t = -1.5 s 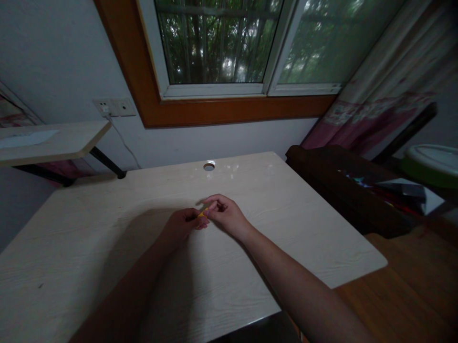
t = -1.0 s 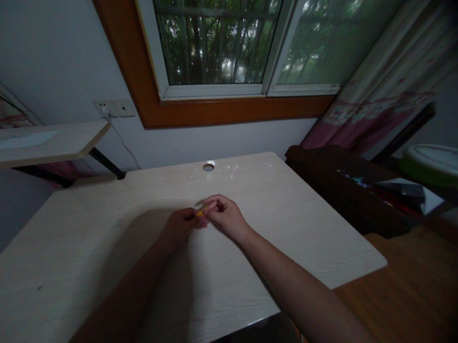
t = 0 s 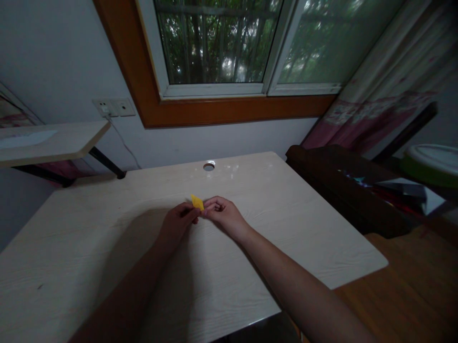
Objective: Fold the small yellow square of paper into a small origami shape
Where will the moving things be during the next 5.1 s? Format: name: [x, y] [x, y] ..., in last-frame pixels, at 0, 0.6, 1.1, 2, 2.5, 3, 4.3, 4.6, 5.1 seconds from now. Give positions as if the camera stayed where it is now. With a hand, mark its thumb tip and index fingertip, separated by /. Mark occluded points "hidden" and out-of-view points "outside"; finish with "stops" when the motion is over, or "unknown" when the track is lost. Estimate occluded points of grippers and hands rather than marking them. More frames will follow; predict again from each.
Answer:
small folded yellow paper: [198, 203] [201, 203] [201, 204] [201, 207] [200, 205] [202, 204] [201, 218] [202, 217] [201, 213]
right hand: [203, 213]/[204, 207] [203, 212]/[205, 214] [202, 211]/[205, 215] [204, 210]/[206, 213] [205, 209]/[205, 213] [205, 208]/[204, 210] [205, 216]/[203, 216] [208, 215]/[205, 215] [206, 211]/[204, 212]

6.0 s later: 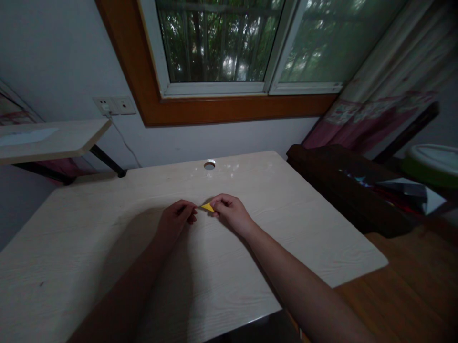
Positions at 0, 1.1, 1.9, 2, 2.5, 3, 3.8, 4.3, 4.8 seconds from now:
left hand: [194, 206]/[197, 209] [198, 209]/[198, 215] [201, 214]/[200, 219] [201, 214]/[201, 220] [201, 213]/[202, 220] [200, 212]/[202, 219] [202, 215]/[204, 223] stops
right hand: [212, 204]/[211, 206] [208, 212]/[209, 201] [206, 212]/[205, 201] [206, 213]/[205, 202] [207, 210]/[208, 202] [206, 210]/[206, 198] [204, 211]/[205, 203] stops

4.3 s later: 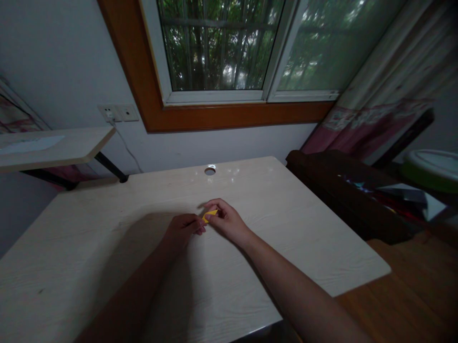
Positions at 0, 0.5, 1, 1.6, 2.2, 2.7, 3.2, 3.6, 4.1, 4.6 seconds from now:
right hand: [206, 217]/[205, 207] [208, 215]/[205, 209] [208, 212]/[207, 208] [208, 212]/[209, 211] [210, 211]/[210, 208] [210, 211]/[210, 207] [209, 213]/[207, 208] [208, 213]/[209, 202] [209, 212]/[212, 198] [205, 217]/[209, 206]

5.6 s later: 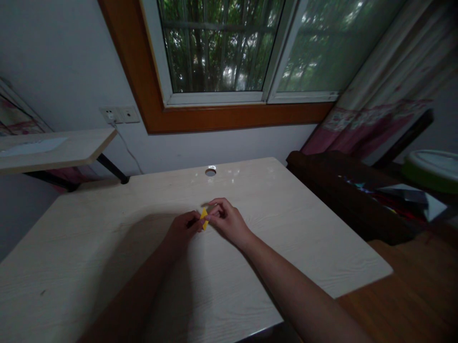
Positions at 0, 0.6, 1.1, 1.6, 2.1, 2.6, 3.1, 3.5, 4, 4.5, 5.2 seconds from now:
small folded yellow paper: [205, 217] [202, 216] [202, 215] [205, 210] [206, 208] [206, 209] [207, 210] [207, 211] [208, 215] [207, 225] [206, 225]
left hand: [204, 221]/[202, 228] [202, 219]/[200, 226] [204, 221]/[203, 227] [205, 222]/[204, 227] [202, 218]/[201, 222] [201, 218]/[201, 221] [199, 217]/[200, 220] [198, 214]/[199, 217] [202, 219]/[202, 223] [203, 223]/[204, 229] [203, 222]/[202, 231]
right hand: [207, 219]/[210, 205] [207, 218]/[208, 206] [208, 217]/[210, 205] [211, 212]/[214, 201] [212, 211]/[213, 204] [210, 213]/[211, 205] [212, 212]/[213, 202] [212, 213]/[211, 203] [210, 217]/[208, 205] [208, 221]/[204, 209] [209, 222]/[204, 211]

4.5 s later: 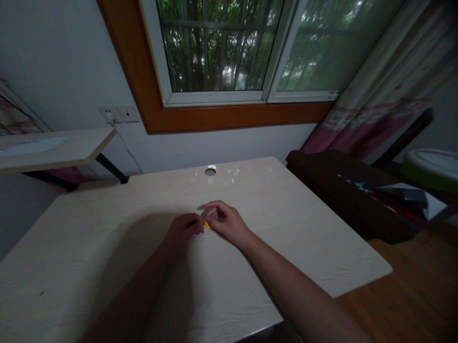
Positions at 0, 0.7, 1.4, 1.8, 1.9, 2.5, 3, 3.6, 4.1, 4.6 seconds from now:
small folded yellow paper: [207, 225] [205, 225] [205, 221] [205, 216] [205, 215] [207, 214] [208, 220] [209, 221] [209, 214] [208, 211]
left hand: [203, 223]/[204, 229] [202, 222]/[202, 230] [201, 219]/[202, 226] [199, 214]/[201, 220] [199, 214]/[201, 220] [204, 219]/[203, 221] [205, 220]/[205, 222] [203, 218]/[204, 223] [200, 215]/[202, 222] [199, 214]/[201, 221]
right hand: [208, 220]/[204, 209] [209, 222]/[204, 210] [208, 218]/[205, 208] [210, 213]/[209, 202] [210, 214]/[210, 202] [207, 217]/[206, 208] [207, 215]/[208, 215] [207, 214]/[209, 215] [206, 219]/[207, 209] [209, 216]/[211, 202]

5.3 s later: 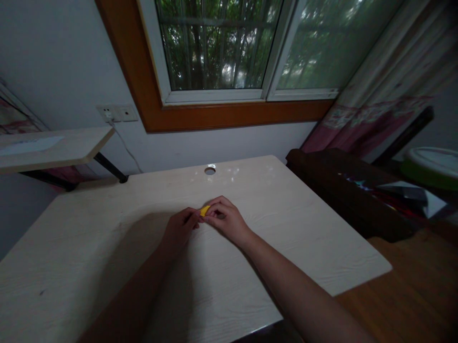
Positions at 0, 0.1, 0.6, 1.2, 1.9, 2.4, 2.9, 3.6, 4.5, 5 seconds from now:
left hand: [199, 213]/[202, 220] [199, 213]/[202, 220] [198, 213]/[202, 220] [196, 212]/[202, 219] [196, 212]/[202, 220] [200, 214]/[199, 212] [200, 214]/[198, 210] [198, 213]/[200, 210] [201, 215]/[202, 213] [200, 215]/[202, 214]
right hand: [205, 219]/[207, 217] [205, 218]/[206, 216] [206, 216]/[206, 215] [207, 214]/[207, 213] [209, 211]/[207, 212] [210, 210]/[209, 213] [207, 214]/[208, 216] stops

